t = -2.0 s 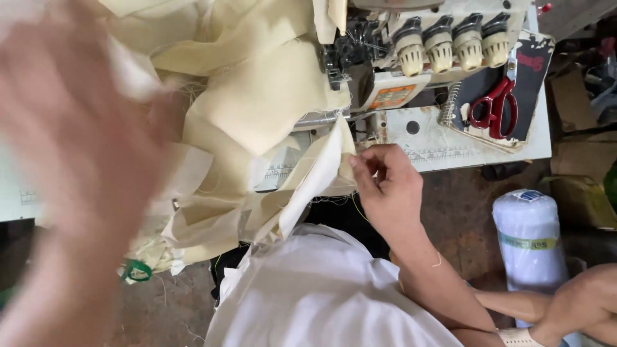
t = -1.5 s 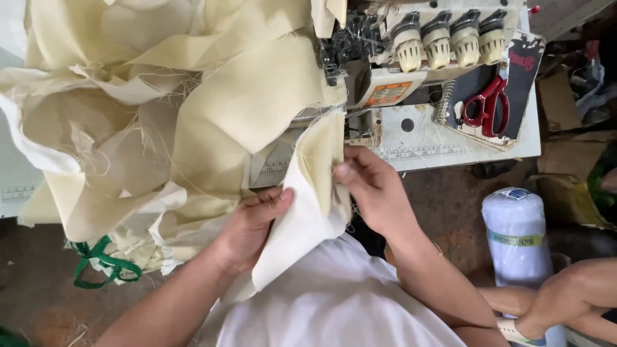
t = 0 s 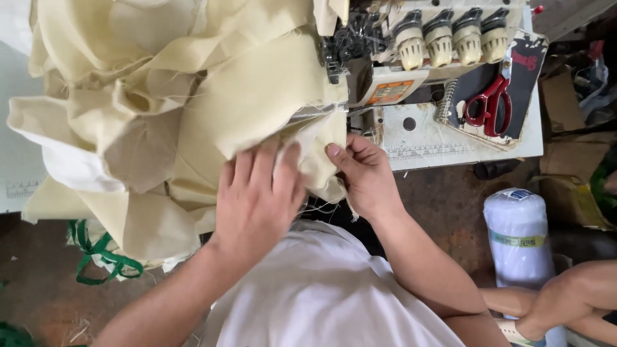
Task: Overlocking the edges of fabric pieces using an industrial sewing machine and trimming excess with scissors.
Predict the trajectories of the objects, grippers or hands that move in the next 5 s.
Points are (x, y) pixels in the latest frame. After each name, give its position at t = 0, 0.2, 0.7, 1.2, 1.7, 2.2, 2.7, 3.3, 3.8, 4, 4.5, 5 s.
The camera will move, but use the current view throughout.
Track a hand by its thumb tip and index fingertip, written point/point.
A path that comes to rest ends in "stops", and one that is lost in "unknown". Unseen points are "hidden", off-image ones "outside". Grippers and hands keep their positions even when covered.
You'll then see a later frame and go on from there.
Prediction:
cream and white fabric piece: (310, 159) (305, 164) (294, 170) (301, 168) (305, 152) (310, 138) (297, 115) (227, 122) (281, 152) (281, 170) (279, 152) (290, 155)
left hand: (301, 171)/(291, 151) (270, 162)/(279, 149) (278, 154)/(281, 155) (285, 149)/(284, 140) (281, 128)/(284, 97) (278, 115)/(314, 99) (278, 72)/(304, 57) (145, 83)/(110, 37) (328, 184)/(321, 170) (285, 161)/(280, 168) (275, 146)/(262, 117) (284, 145)/(270, 117)
right hand: (330, 148)/(331, 155) (331, 146)/(324, 144) (334, 147)/(327, 145) (336, 152)/(327, 147) (340, 148)/(344, 126) (338, 138)/(337, 144) (338, 128)/(338, 132) (332, 172)/(374, 151) (368, 143)/(361, 142) (345, 152)/(336, 154) (418, 126)/(412, 115) (341, 144)/(355, 104)

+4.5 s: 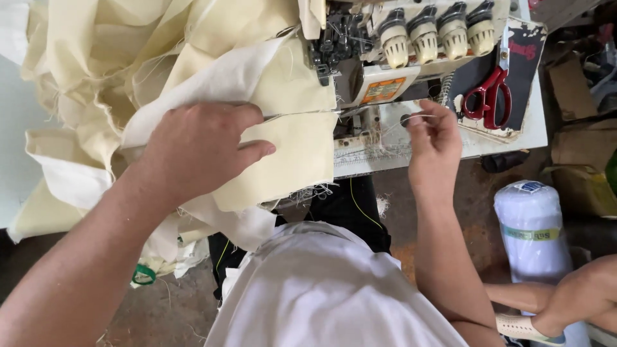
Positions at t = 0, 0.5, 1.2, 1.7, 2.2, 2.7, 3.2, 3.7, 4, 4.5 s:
red-handled scissors: (494, 84) (494, 84) (494, 84) (494, 84) (494, 84) (496, 85) (501, 117) (337, 184) (350, 207) (268, 279)
cream and white fabric piece: (275, 154) (285, 157) (259, 117) (261, 115) (245, 105) (236, 116) (236, 132) (229, 140) (165, 222) (173, 266)
left hand: (270, 149)/(256, 121) (279, 148)/(264, 121) (299, 118)/(309, 91) (319, 137)/(325, 133) (306, 99)/(317, 92) (290, 79)/(293, 59) (251, 67)/(227, 46) (228, 76)/(221, 92) (144, 200)/(169, 199) (150, 288)/(151, 224)
right hand: (412, 121)/(406, 111) (336, 144)/(348, 103) (336, 144)/(339, 133) (340, 141)/(334, 143) (367, 113)/(367, 103) (502, 101)/(512, 93) (506, 132)/(501, 154) (363, 216)/(352, 235) (354, 253)/(359, 243) (288, 335)/(305, 305)

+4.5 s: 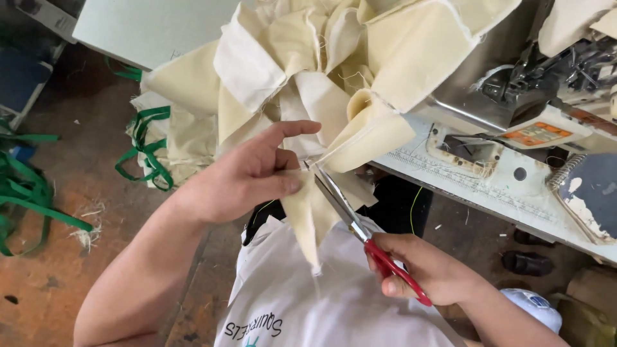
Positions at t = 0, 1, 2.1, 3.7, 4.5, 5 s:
red-handled scissors: (362, 234) (477, 256) (405, 242) (599, 223) (532, 251) (430, 227)
cream and white fabric piece: (323, 173) (304, 179) (310, 183) (85, 319) (365, 227) (365, 227)
cream and white fabric piece: (419, 58) (419, 58) (419, 58) (419, 58) (364, 118) (349, 168)
left hand: (300, 180)/(321, 129) (306, 183)/(304, 155) (329, 211)/(326, 209) outside (432, 157)/(448, 130) (363, 159)/(392, 106)
right hand: (388, 287)/(379, 274) (493, 324)/(465, 300) (427, 291)/(423, 276) (582, 291)/(547, 246) (535, 304)/(509, 286) (441, 271)/(431, 262)

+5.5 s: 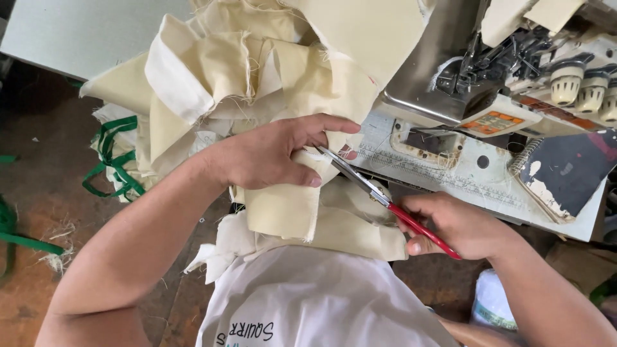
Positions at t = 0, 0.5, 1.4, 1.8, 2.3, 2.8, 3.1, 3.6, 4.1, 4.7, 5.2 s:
red-handled scissors: (386, 202) (388, 204) (365, 188) (362, 187) (383, 185) (581, 225) (616, 255) (523, 241) (393, 207) (345, 211) (351, 201)
cream and white fabric piece: (289, 178) (289, 179) (259, 151) (260, 157) (227, 159) (295, 222) (342, 266) (292, 239) stops
cream and white fabric piece: (366, 29) (366, 29) (366, 29) (366, 29) (366, 29) (366, 29) (366, 29) (312, 25) (296, 31) (264, 59) (278, 58)
left hand: (313, 180)/(354, 128) (318, 183)/(356, 135) (261, 169)/(273, 152) (260, 181)/(274, 164) (159, 192)/(175, 178) unknown
right hand: (406, 253)/(406, 235) (400, 256)/(417, 237) (382, 231)/(376, 224) (379, 231)/(373, 225) (391, 237)/(396, 224) (567, 298)/(536, 250) (600, 334)/(562, 276) (529, 306)/(502, 269) (416, 255)/(397, 253) (365, 261)/(358, 253) (351, 253)/(361, 242)

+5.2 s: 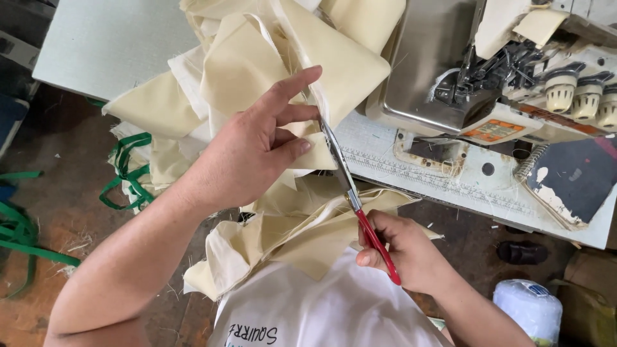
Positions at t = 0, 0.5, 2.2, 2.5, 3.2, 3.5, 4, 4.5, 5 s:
red-handled scissors: (358, 207) (427, 217) (467, 206) (594, 224) (570, 266) (443, 222) (365, 213) (371, 202) (327, 178)
cream and white fabric piece: (284, 72) (210, 83) hidden hidden (324, 252) (304, 247) stops
cream and white fabric piece: hidden hidden (313, 86) (313, 86) (313, 86) (304, 76) (300, 137) (298, 135) (240, 132)
left hand: (301, 143)/(316, 71) (218, 105)/(211, 68) unknown
right hand: (359, 258)/(368, 248) (434, 270)/(411, 264) (477, 267)/(451, 250) (593, 306)/(546, 252) (568, 336)/(529, 302) (462, 278)/(436, 261) (376, 251)/(376, 244) (376, 250)/(389, 235) (348, 213)/(340, 221)

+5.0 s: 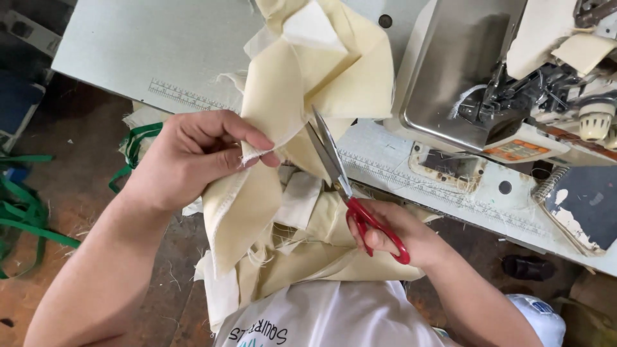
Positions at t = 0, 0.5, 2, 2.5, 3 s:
red-handled scissors: (350, 196) (365, 201) hidden hidden (485, 304)
cream and white fabric piece: (265, 145) (282, 144) hidden hidden (344, 272)
left hand: (249, 155)/(266, 147) (260, 163)/(281, 157) unknown

